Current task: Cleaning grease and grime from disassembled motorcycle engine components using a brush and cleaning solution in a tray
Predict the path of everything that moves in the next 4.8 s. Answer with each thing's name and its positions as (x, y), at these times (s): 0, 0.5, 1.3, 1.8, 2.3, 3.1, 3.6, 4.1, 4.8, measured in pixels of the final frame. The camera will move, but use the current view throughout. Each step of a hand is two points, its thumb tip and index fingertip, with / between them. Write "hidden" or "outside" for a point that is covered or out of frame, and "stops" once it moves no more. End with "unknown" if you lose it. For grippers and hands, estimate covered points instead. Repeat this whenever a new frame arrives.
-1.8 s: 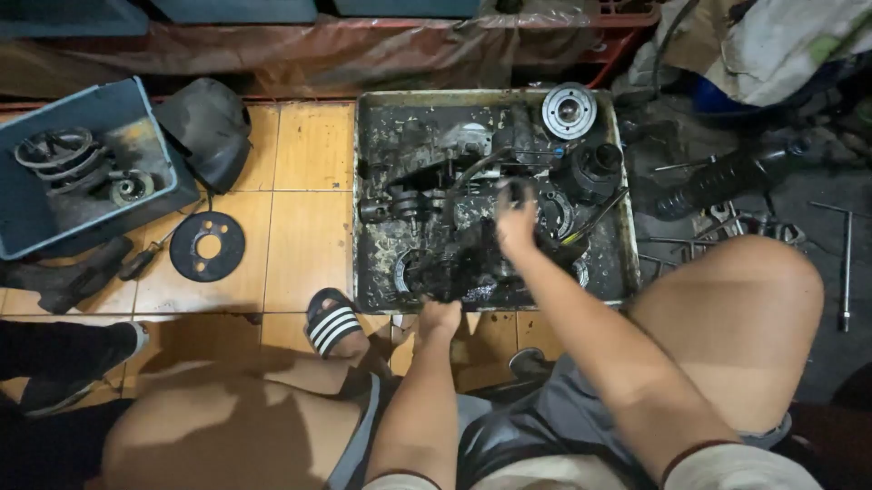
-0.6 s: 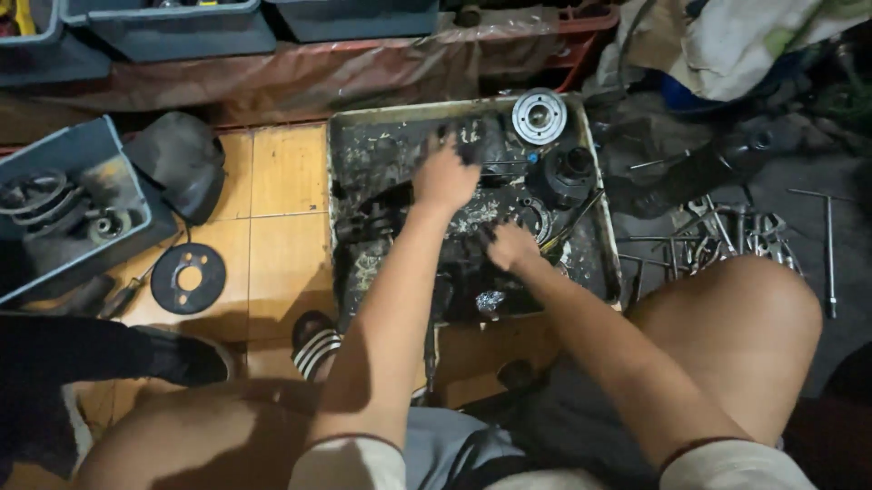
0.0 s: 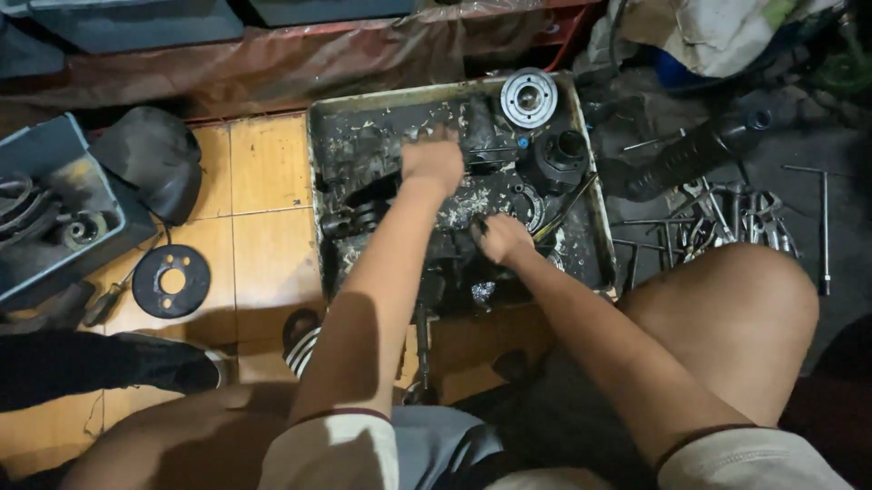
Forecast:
greasy black crankcase half with hose: (456, 256) (445, 262) (445, 273) (458, 258) (448, 260) (448, 269) (451, 273) (462, 273) (457, 263)
left hand: (450, 160)/(452, 140) (336, 177)/(324, 163) (321, 197)/(322, 196) (450, 174)/(445, 148) (364, 293)/(360, 297) (414, 332)/(403, 329) (427, 338)/(421, 341) (435, 331)/(429, 333) (437, 317)/(413, 316)
right hand: (479, 239)/(486, 247) (476, 242)/(485, 245) (471, 241)/(481, 248) (479, 239)/(487, 244) (478, 239)/(478, 234) (467, 231)/(479, 215) (479, 238)/(480, 226) (513, 189)/(529, 153) (752, 132)/(752, 126)

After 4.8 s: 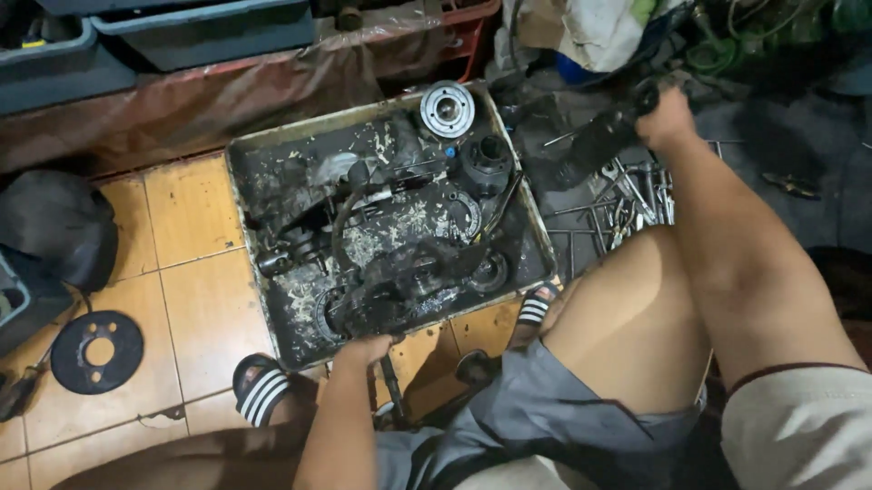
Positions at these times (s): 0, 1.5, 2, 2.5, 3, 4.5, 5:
ribbed plastic bottle of dark fluid: (606, 133) (252, 66) (225, 93) (249, 94) (254, 88) (230, 94) (249, 98)
left hand: (392, 337)/(369, 340) (109, 53)/(101, 71) (192, 89)/(41, 60) (259, 78)/(140, 30) (257, 72)/(159, 23) (225, 99)/(169, 43) (245, 98)/(172, 43)
right hand: (646, 119)/(645, 113) (486, 77)/(469, 60) (482, 111)/(482, 112) (489, 121)/(482, 110) (494, 119)/(489, 112) (476, 114)/(474, 106) (482, 121)/(483, 112)

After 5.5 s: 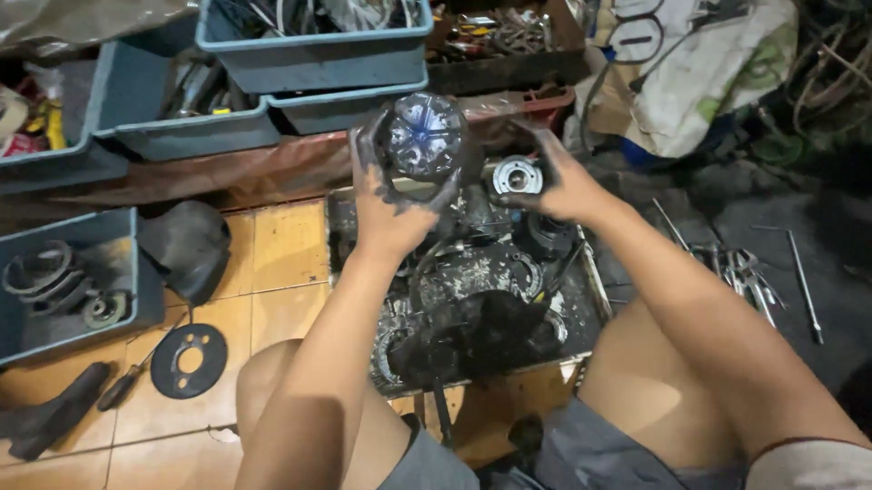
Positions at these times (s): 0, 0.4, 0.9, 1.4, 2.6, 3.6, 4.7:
ribbed plastic bottle of dark fluid: (429, 140) (518, 169) (625, 183) (613, 232) (613, 244) stops
left hand: (442, 176)/(376, 118) (507, 220)/(467, 155) (413, 304)/(402, 270) (384, 316)/(371, 294) (383, 400)/(386, 396) (450, 404)/(443, 417) (446, 409)/(427, 410)
right hand: (501, 202)/(510, 124) (540, 198)/(551, 125) (619, 212)/(649, 166) (636, 260)/(645, 224) (622, 243)/(625, 248) (612, 250)/(614, 258) (550, 247)/(566, 249)

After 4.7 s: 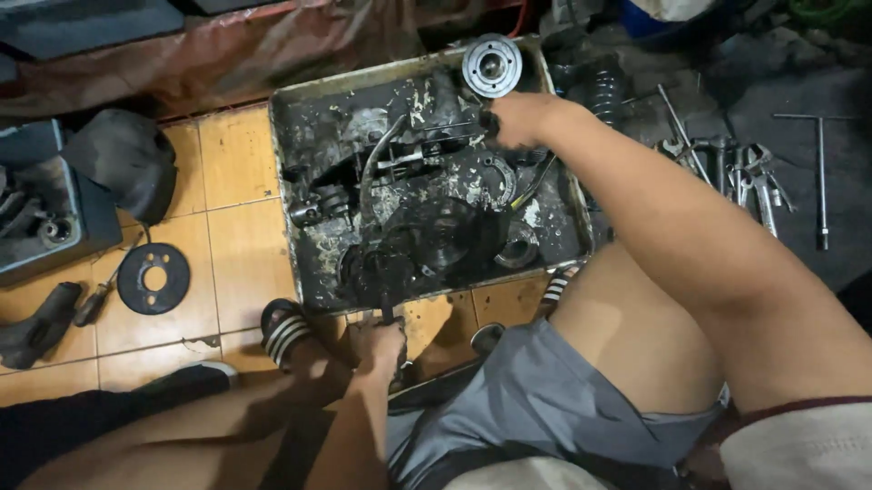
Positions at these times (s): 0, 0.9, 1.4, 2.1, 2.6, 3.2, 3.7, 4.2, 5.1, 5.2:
greasy black crankcase half with hose: (425, 248) (427, 248) (433, 233) (448, 241) (458, 239) (456, 236) (457, 230) (465, 227) (479, 222) (477, 213)
steel shaft with black gear cluster: (386, 302) (408, 304) (418, 293) (447, 298) (456, 297) (461, 299) (469, 294) (480, 292) (493, 301) (493, 299)
left hand: (399, 319)/(384, 320) (425, 304)/(421, 328) (419, 312)/(427, 324) (386, 297)/(379, 292) (404, 306)/(395, 294) (411, 305)/(400, 289) (416, 298)/(409, 286) (417, 303)/(409, 290) (457, 235)/(429, 214) (456, 233)/(430, 208)
right hand: (494, 140)/(512, 141) (456, 234)/(456, 238) (421, 285)/(419, 289) (441, 297)/(440, 308) (458, 291)/(460, 301) (458, 286)/(463, 300) (468, 306)/(468, 310) (476, 305)/(478, 305) (502, 312)/(497, 302) (509, 310)/(502, 303)

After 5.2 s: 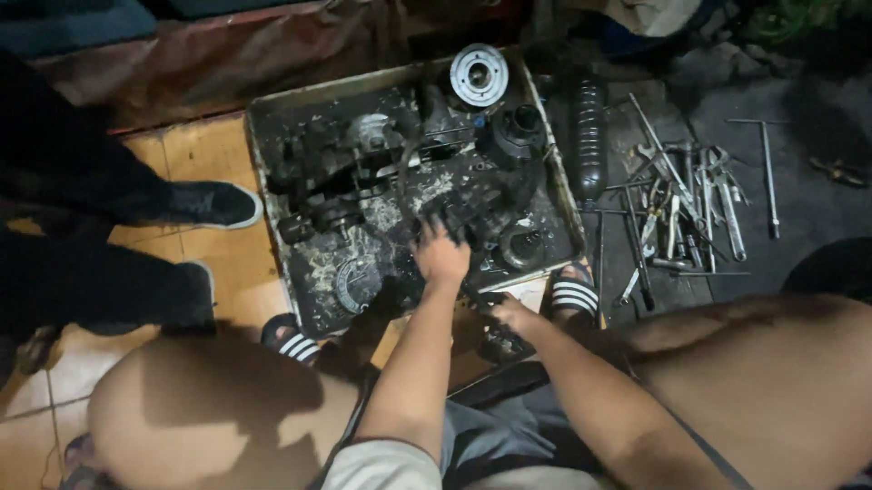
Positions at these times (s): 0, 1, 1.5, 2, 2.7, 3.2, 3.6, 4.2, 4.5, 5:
greasy black crankcase half with hose: (466, 218) (474, 219) (477, 225) (487, 225) (479, 191) (457, 191) (477, 210) (487, 209) (481, 207) (479, 203)
steel shaft with black gear cluster: (481, 302) (472, 300) (474, 302) (527, 284) (540, 80) (413, 72) (428, 84) stops
left hand: (464, 238)/(435, 215) (458, 211)/(428, 202) (464, 221)/(444, 210) (468, 212)/(442, 193) (464, 204)/(434, 190) (449, 183)/(430, 181) (466, 211)/(436, 202) (470, 198)/(437, 195) (465, 204)/(436, 199) (453, 217)/(432, 202)
right hand: (498, 312)/(491, 306) (472, 286)/(467, 302) (476, 310)/(479, 318) (547, 303)/(554, 306) (564, 104)/(571, 111) (433, 74)/(438, 81) (538, 68)/(536, 61) (528, 240)/(533, 242) (520, 254)/(524, 255) (531, 237)/(533, 238)

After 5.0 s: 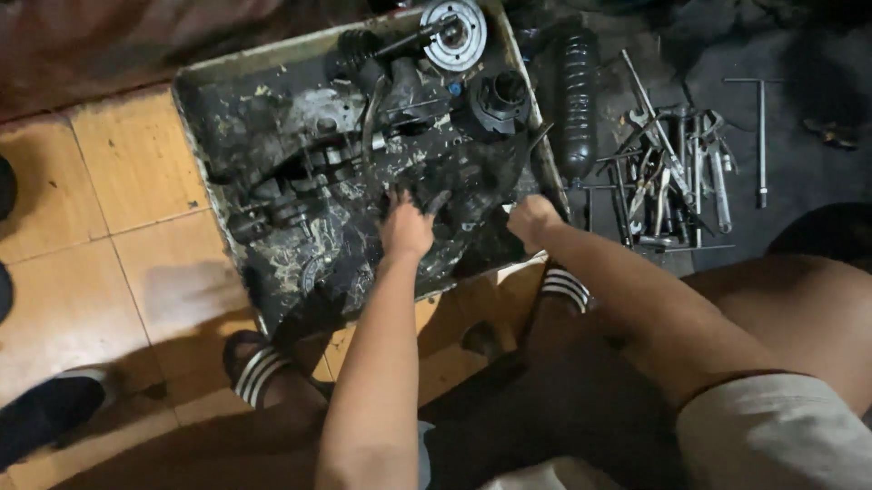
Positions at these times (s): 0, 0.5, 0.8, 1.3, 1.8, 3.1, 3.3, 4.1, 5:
greasy black crankcase half with hose: (456, 191) (462, 219) (452, 226) (448, 224) (459, 227) (458, 224) (457, 219) (455, 210) (470, 201)
round dark metal gear: (507, 225) (532, 266) (484, 285) (459, 281) (466, 294) hidden hidden hidden hidden
left hand: (428, 217)/(404, 198) (422, 209)/(390, 208) (366, 278)/(352, 278) (381, 290)/(374, 293) (425, 298)/(435, 314) (436, 325)/(433, 298) (440, 318)/(435, 291) (435, 299)/(428, 284) (440, 292)/(429, 284)
right hand: (514, 228)/(516, 229) (547, 240)/(539, 252) (496, 287)/(502, 275) (477, 274)/(481, 284) (463, 314)/(479, 301) (465, 263)/(454, 265) (466, 260)/(456, 262) (459, 246)/(450, 249) (501, 240)/(470, 246)

